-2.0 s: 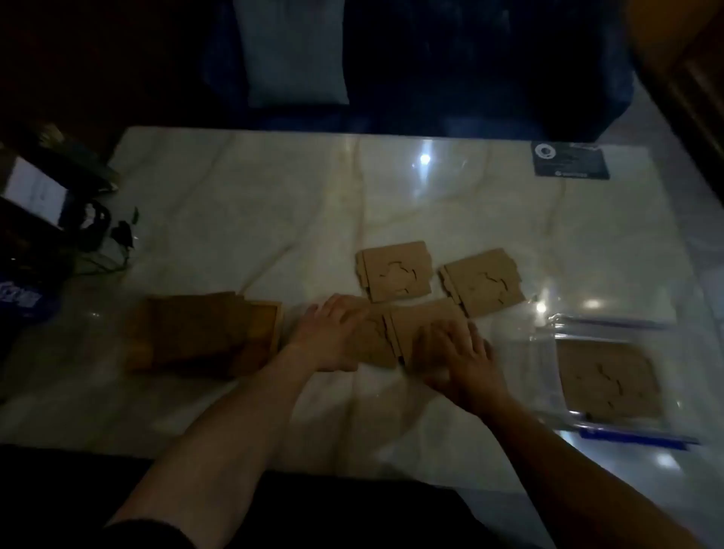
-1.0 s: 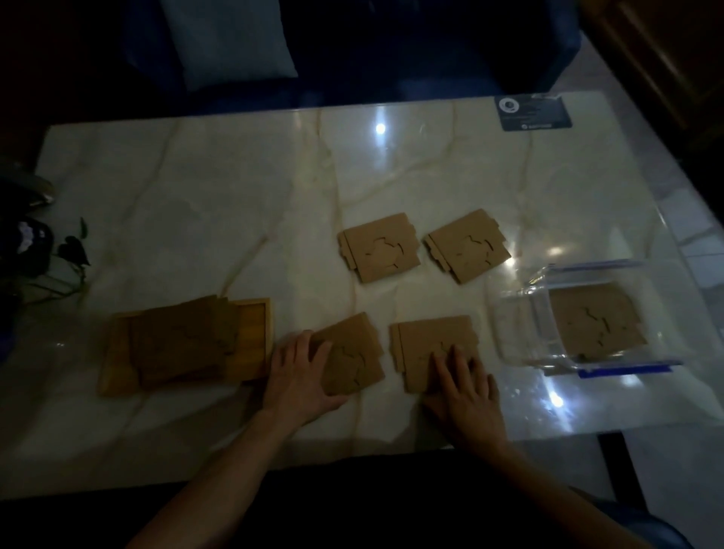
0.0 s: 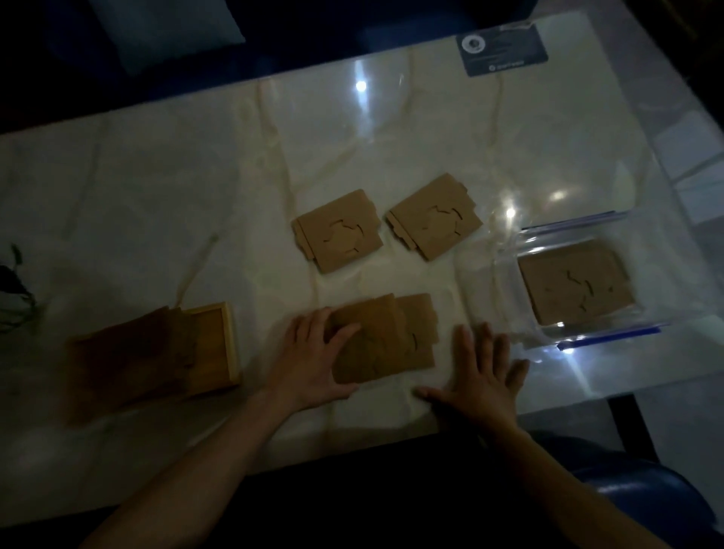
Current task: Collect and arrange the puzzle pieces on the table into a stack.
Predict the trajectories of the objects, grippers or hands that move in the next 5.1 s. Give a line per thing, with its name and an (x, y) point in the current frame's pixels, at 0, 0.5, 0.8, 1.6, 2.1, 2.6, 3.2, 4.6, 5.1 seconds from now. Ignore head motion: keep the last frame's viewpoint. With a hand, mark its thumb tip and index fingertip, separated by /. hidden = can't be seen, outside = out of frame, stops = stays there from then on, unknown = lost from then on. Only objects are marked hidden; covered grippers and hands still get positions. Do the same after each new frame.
brown cardboard puzzle piece: (366, 338) (394, 329) (394, 330) (364, 335) (361, 336) (361, 336) (361, 336) hidden hidden
brown cardboard puzzle piece: (338, 231) (338, 231) (338, 231) (338, 231) (338, 231) (339, 231) (340, 238) (366, 334) (365, 334)
left hand: (359, 385)/(354, 322) (390, 372)/(388, 312) (389, 374)/(388, 313) (357, 378)/(354, 318) (351, 342)/(337, 295) (352, 263)/(338, 209) (354, 268)/(339, 219) (371, 374)/(370, 316) (369, 373)/(371, 313)
right hand: (417, 388)/(459, 331) (413, 389)/(459, 318) (410, 388)/(460, 316) (410, 390)/(458, 318) (392, 389)/(446, 305) stops

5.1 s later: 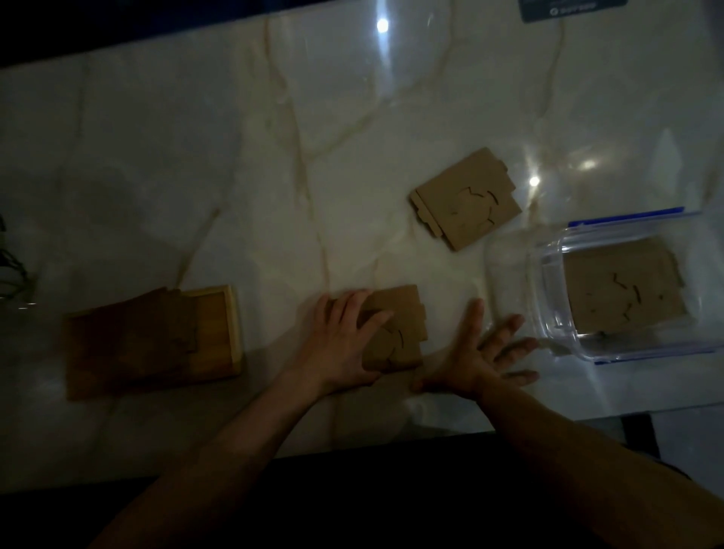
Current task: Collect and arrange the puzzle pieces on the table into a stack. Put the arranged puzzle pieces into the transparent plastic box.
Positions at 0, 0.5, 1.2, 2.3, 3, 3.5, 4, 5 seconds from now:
brown cardboard puzzle piece: (466, 199) (466, 199) (470, 196) (402, 282) (384, 329) (383, 329) (378, 332) (380, 334)
left hand: (382, 372)/(387, 307) (392, 364)/(383, 294) (486, 241)/(458, 185) (408, 330)/(398, 271) (374, 378)/(379, 321) (374, 378)/(378, 321) (342, 351)/(323, 315) (348, 346)/(326, 332)
right hand: (402, 393)/(474, 301) (402, 390)/(476, 301) (404, 387)/(479, 300) (403, 394)/(474, 301) (401, 391)/(477, 303) (403, 393)/(476, 302) (416, 378)/(473, 306) (395, 339)/(426, 323)

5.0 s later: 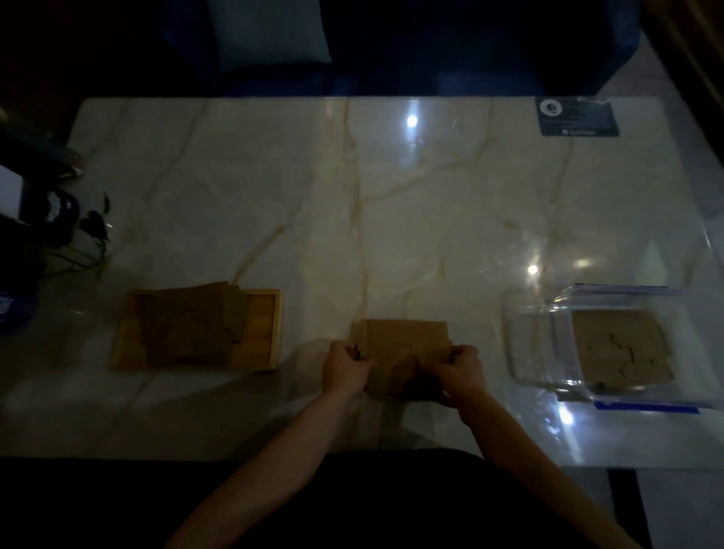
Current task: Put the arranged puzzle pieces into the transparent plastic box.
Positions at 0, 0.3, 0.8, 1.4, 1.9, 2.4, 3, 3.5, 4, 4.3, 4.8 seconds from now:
brown cardboard puzzle piece: (404, 355) (401, 353) (402, 375) (404, 381) (403, 388) (402, 390) (421, 388) (566, 400) (663, 359) (647, 343) (627, 343)
left hand: (376, 360)/(356, 346) (368, 364)/(358, 345) (370, 382)/(365, 363) (367, 387)/(367, 372) (366, 395)/(364, 376) (360, 395)/(357, 373) (378, 390)/(374, 384) (512, 393)/(503, 379) (612, 351)/(605, 338) (620, 332)/(606, 324) (619, 335)/(564, 327)
right hand: (419, 360)/(446, 352) (421, 367)/(446, 352) (422, 394)/(433, 378) (431, 398)/(430, 385) (431, 404)/(435, 385) (428, 405)/(438, 381) (455, 397)/(458, 383) (619, 391)/(618, 371) (709, 350)/(703, 331) (684, 332)/(677, 321) (659, 333)/(650, 333)

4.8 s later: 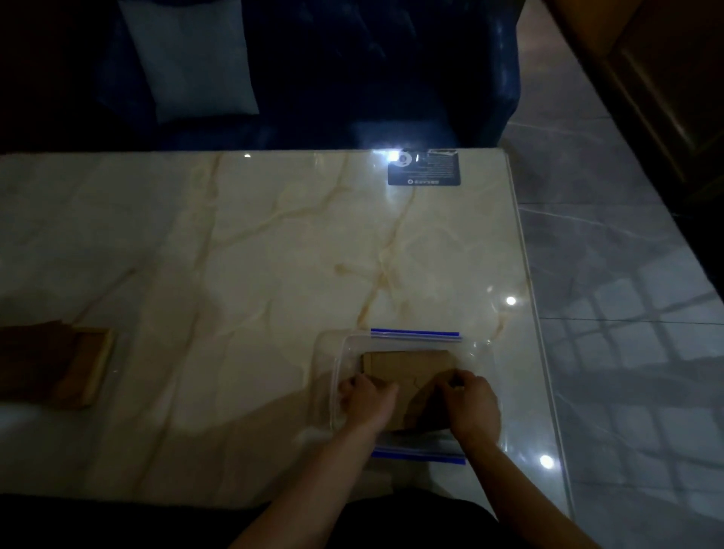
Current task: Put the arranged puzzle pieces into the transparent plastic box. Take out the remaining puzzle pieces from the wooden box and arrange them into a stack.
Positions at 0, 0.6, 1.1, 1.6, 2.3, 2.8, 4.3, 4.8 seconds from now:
left hand: (395, 381)/(364, 371) (399, 386)/(357, 365) (400, 391)/(381, 376) (397, 381)/(380, 362) (396, 384)/(366, 351) (352, 436)/(358, 423) (14, 430)/(26, 410) outside
right hand: (443, 380)/(443, 379) (439, 386)/(455, 375) (434, 389)/(450, 382) (439, 392)/(440, 390) (436, 392)/(442, 395) (403, 458)/(396, 434) (89, 410)/(107, 395) (42, 359)/(58, 358)

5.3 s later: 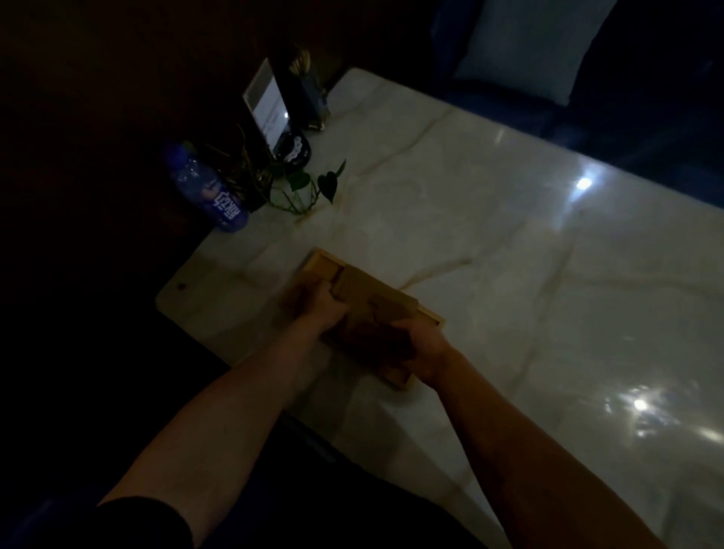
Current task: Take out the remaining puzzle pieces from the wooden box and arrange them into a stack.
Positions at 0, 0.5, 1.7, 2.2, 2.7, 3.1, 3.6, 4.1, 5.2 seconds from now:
stack of brown cardboard puzzle pieces: (371, 314) (400, 330) (521, 486) (523, 487) (529, 481) (528, 480) (520, 469) (523, 470) (529, 489)
left hand: (348, 307)/(330, 289) (376, 329)/(349, 293) (490, 480)/(500, 459) (489, 473)/(498, 445) (497, 471)/(505, 453) (497, 470)/(507, 449) (493, 463)/(491, 430) (471, 466)/(446, 385) (494, 511)/(491, 433)
right hand: (391, 329)/(384, 327) (417, 345)/(433, 332) (538, 527)/(552, 510) (540, 526)/(561, 507) (545, 516)/(560, 504) (552, 520)/(566, 494) (519, 496)/(536, 485) (520, 497)/(535, 489) (517, 504)/(539, 503)

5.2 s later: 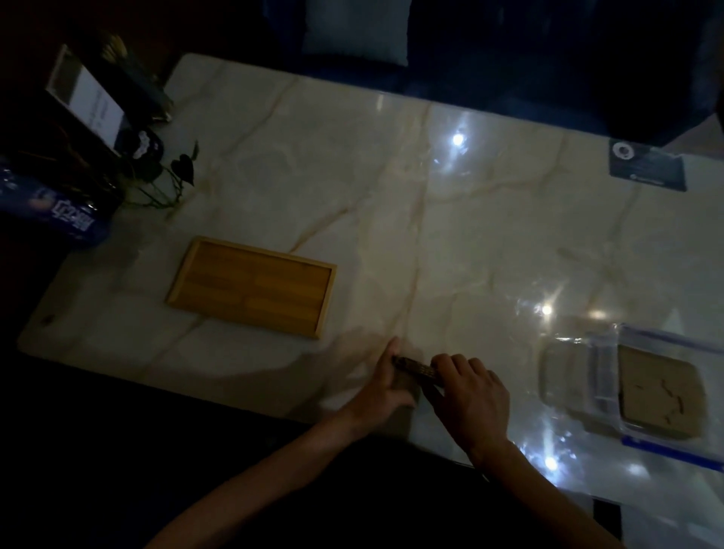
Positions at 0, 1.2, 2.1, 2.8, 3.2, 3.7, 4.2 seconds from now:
stack of brown cardboard puzzle pieces: (434, 376) (443, 374) (438, 369) (434, 370) (436, 378) (430, 375) (421, 387)
left hand: (409, 402)/(395, 344) (438, 378)/(433, 358) (429, 376)/(421, 364) (430, 377)/(420, 360) (403, 377)/(408, 365) (395, 374)/(399, 363) (385, 386)/(388, 372)
right hand: (427, 390)/(440, 380) (594, 421)/(596, 406) (473, 404)/(507, 367) (444, 395)/(458, 363) (445, 394)/(453, 381) (440, 391)/(450, 379) (435, 404)/(445, 386)

